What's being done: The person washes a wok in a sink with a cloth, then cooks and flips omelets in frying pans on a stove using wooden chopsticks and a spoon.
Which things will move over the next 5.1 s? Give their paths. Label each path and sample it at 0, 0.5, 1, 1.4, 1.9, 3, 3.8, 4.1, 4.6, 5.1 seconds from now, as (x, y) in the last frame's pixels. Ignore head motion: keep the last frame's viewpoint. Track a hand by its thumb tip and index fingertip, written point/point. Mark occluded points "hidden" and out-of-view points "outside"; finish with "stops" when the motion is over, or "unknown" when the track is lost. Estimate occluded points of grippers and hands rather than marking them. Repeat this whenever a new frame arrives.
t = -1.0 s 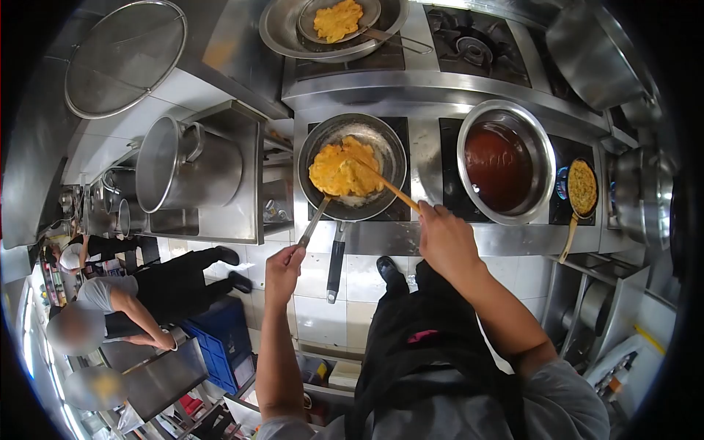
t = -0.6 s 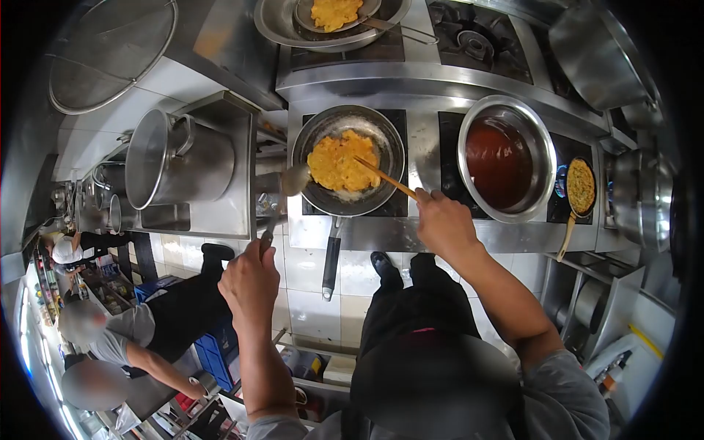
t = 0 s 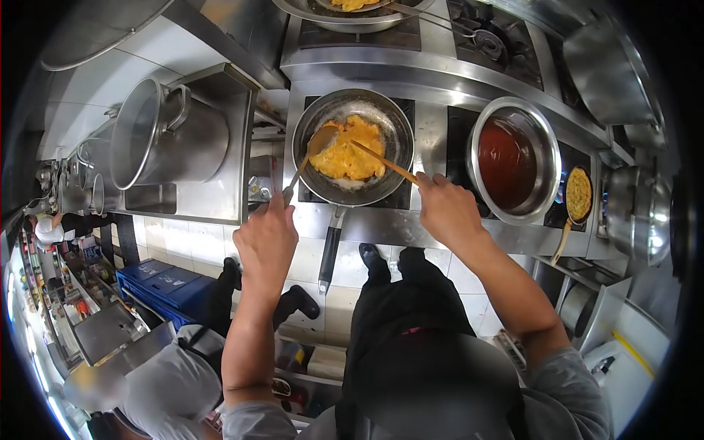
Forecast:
long metal spoon: (301, 168) (303, 175) (319, 186) (314, 195) (310, 195) (294, 194) (299, 188) (313, 190) (296, 185) (321, 200)
pair of wooden chopsticks: (394, 166) (394, 171) (403, 173) (409, 178) (409, 163) (379, 169) (417, 181) (423, 175) (399, 166) (417, 184)
golden yellow omelet: (348, 148) (348, 148) (348, 148) (348, 148) (348, 148) (348, 148) (354, 155) (358, 150) (329, 138) (363, 169)
left hand: (288, 209)/(278, 197) (291, 216)/(281, 214) (302, 220)/(292, 217) (301, 229)/(290, 228) (298, 229)/(290, 225) (283, 228)/(273, 225) (270, 199)/(266, 198) (291, 204)/(290, 199) (277, 214)/(272, 203) (303, 248)/(294, 229)
right hand: (432, 199)/(426, 176) (432, 193)/(428, 179) (448, 199)/(440, 181) (450, 203)/(441, 181) (445, 184)/(440, 169) (414, 187)/(413, 177) (453, 202)/(451, 195) (457, 198)/(454, 191) (428, 188)/(426, 185) (437, 195)/(431, 197)

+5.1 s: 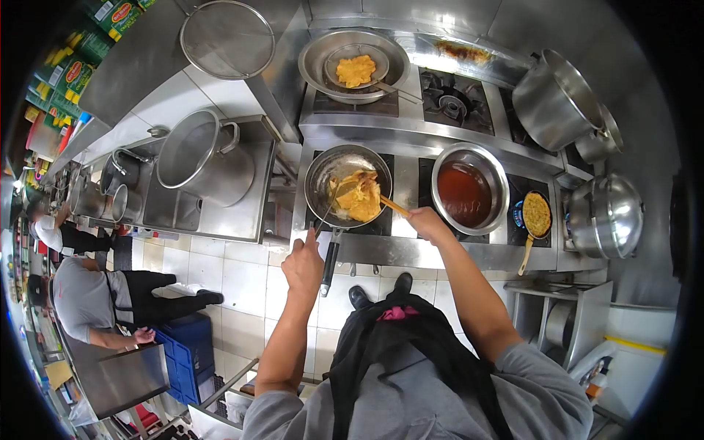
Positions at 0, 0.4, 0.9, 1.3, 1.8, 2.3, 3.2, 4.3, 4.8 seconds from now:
long metal spoon: (329, 209) (304, 211) (318, 221) (302, 197) (303, 205) (315, 212) (313, 217) (318, 77) (400, 215)
pair of wooden chopsticks: (394, 206) (400, 195) (389, 210) (390, 210) (396, 208) (394, 193) (391, 191) (415, 230) (435, 244)
golden yellow omelet: (356, 196) (348, 196) (348, 196) (348, 196) (351, 198) (353, 192) (339, 187) (357, 60) (353, 66)
left hand: (314, 243)/(309, 229) (295, 236)/(291, 227) (305, 243)/(300, 240) (294, 216)/(291, 211) (281, 210)/(279, 208) (298, 219)/(301, 217) (299, 231)/(302, 225) (309, 69)/(297, 79) (383, 257)/(381, 250)
right hand: (407, 211)/(404, 215) (415, 207)/(418, 205) (411, 228)/(410, 222) (410, 231)/(411, 225) (413, 225)/(414, 222) (416, 212)/(416, 209) (413, 210)/(413, 210) (438, 253)/(432, 251) (445, 264)/(442, 261)

